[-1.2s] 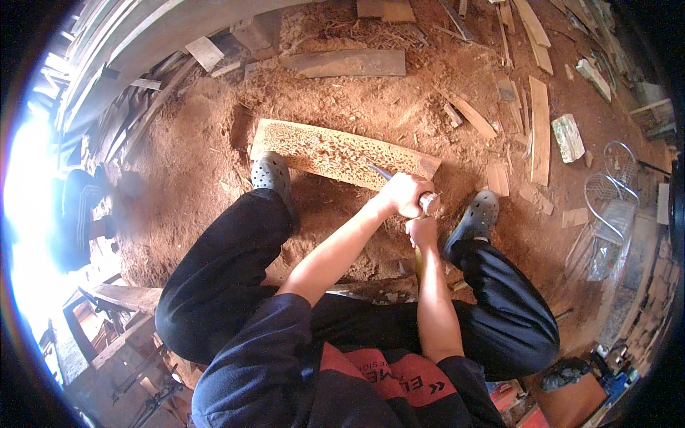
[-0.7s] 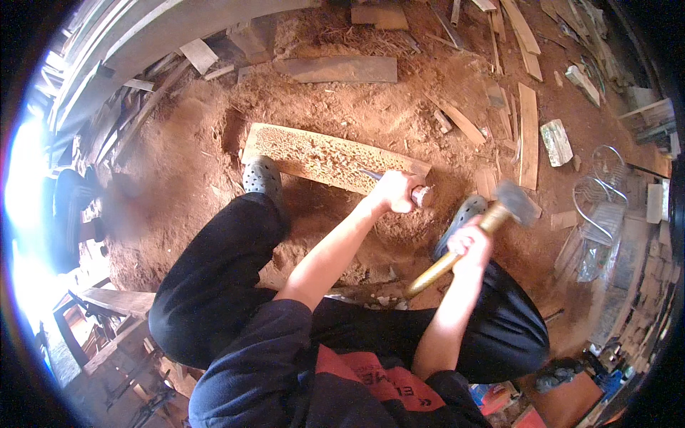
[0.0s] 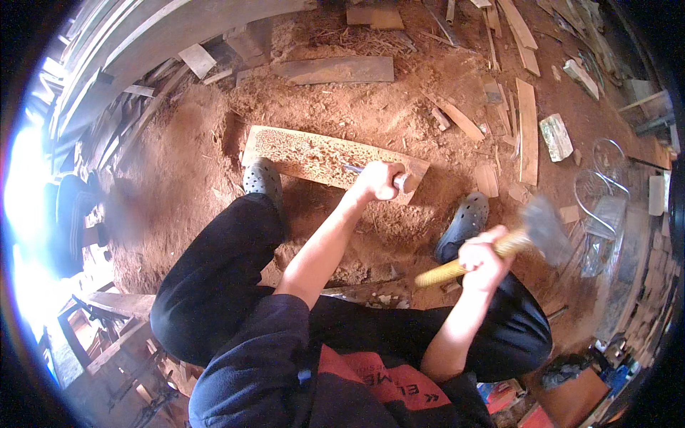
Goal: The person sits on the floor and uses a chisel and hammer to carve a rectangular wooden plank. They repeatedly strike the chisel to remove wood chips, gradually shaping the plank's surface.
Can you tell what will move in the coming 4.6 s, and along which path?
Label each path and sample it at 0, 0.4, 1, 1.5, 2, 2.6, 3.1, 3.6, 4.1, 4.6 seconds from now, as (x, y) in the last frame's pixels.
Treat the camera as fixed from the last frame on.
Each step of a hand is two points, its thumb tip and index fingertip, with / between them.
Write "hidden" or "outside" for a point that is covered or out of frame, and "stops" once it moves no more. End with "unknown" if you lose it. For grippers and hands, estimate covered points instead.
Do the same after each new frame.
steel chisel with wooden handle: (379, 175) (373, 171) (366, 162) (319, 133) (361, 175) (363, 172) (361, 170) (291, 133) (377, 172) (379, 181)
hammer with yellow wooden handle: (497, 251) (440, 223) (429, 223) (415, 228) (414, 227) (500, 251) (463, 236) (416, 230) (409, 232) (420, 231)
left hand: (397, 187)/(401, 176) (391, 182)/(396, 167) (372, 165)/(375, 154) (329, 140)/(326, 136) (375, 190)/(383, 175) (380, 186)/(385, 174) (378, 181)/(382, 171) (303, 133)/(302, 123) (392, 186)/(394, 171) (393, 196)/(400, 188)
right hand: (473, 244)/(487, 244) (424, 229)/(430, 225) (416, 220)/(417, 223) (402, 227)/(404, 233) (404, 227)/(405, 232) (494, 236)/(502, 239) (448, 222)/(457, 221) (405, 230)/(407, 234) (397, 230)/(400, 236) (411, 229)/(413, 230)

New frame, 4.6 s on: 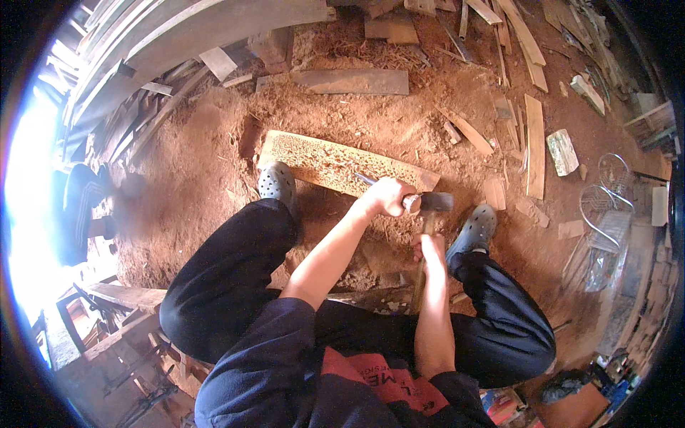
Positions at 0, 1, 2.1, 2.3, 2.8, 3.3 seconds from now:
steel chisel with wooden handle: (389, 190) (384, 185) (377, 182) (378, 191) (375, 184) (370, 179)
hammer with yellow wooden handle: (427, 241) (439, 245) (413, 243) (413, 243) (478, 248) (433, 236)
left hand: (402, 206)/(408, 198) (398, 196)/(401, 188) (390, 198)/(396, 187) (399, 205)/(398, 199) (393, 197)/(398, 189) (389, 189)/(393, 181)
right hand: (419, 238)/(421, 239) (430, 239)/(437, 239) (403, 240)/(406, 245) (403, 240)/(406, 244) (470, 235)/(476, 238) (420, 240)/(426, 237)

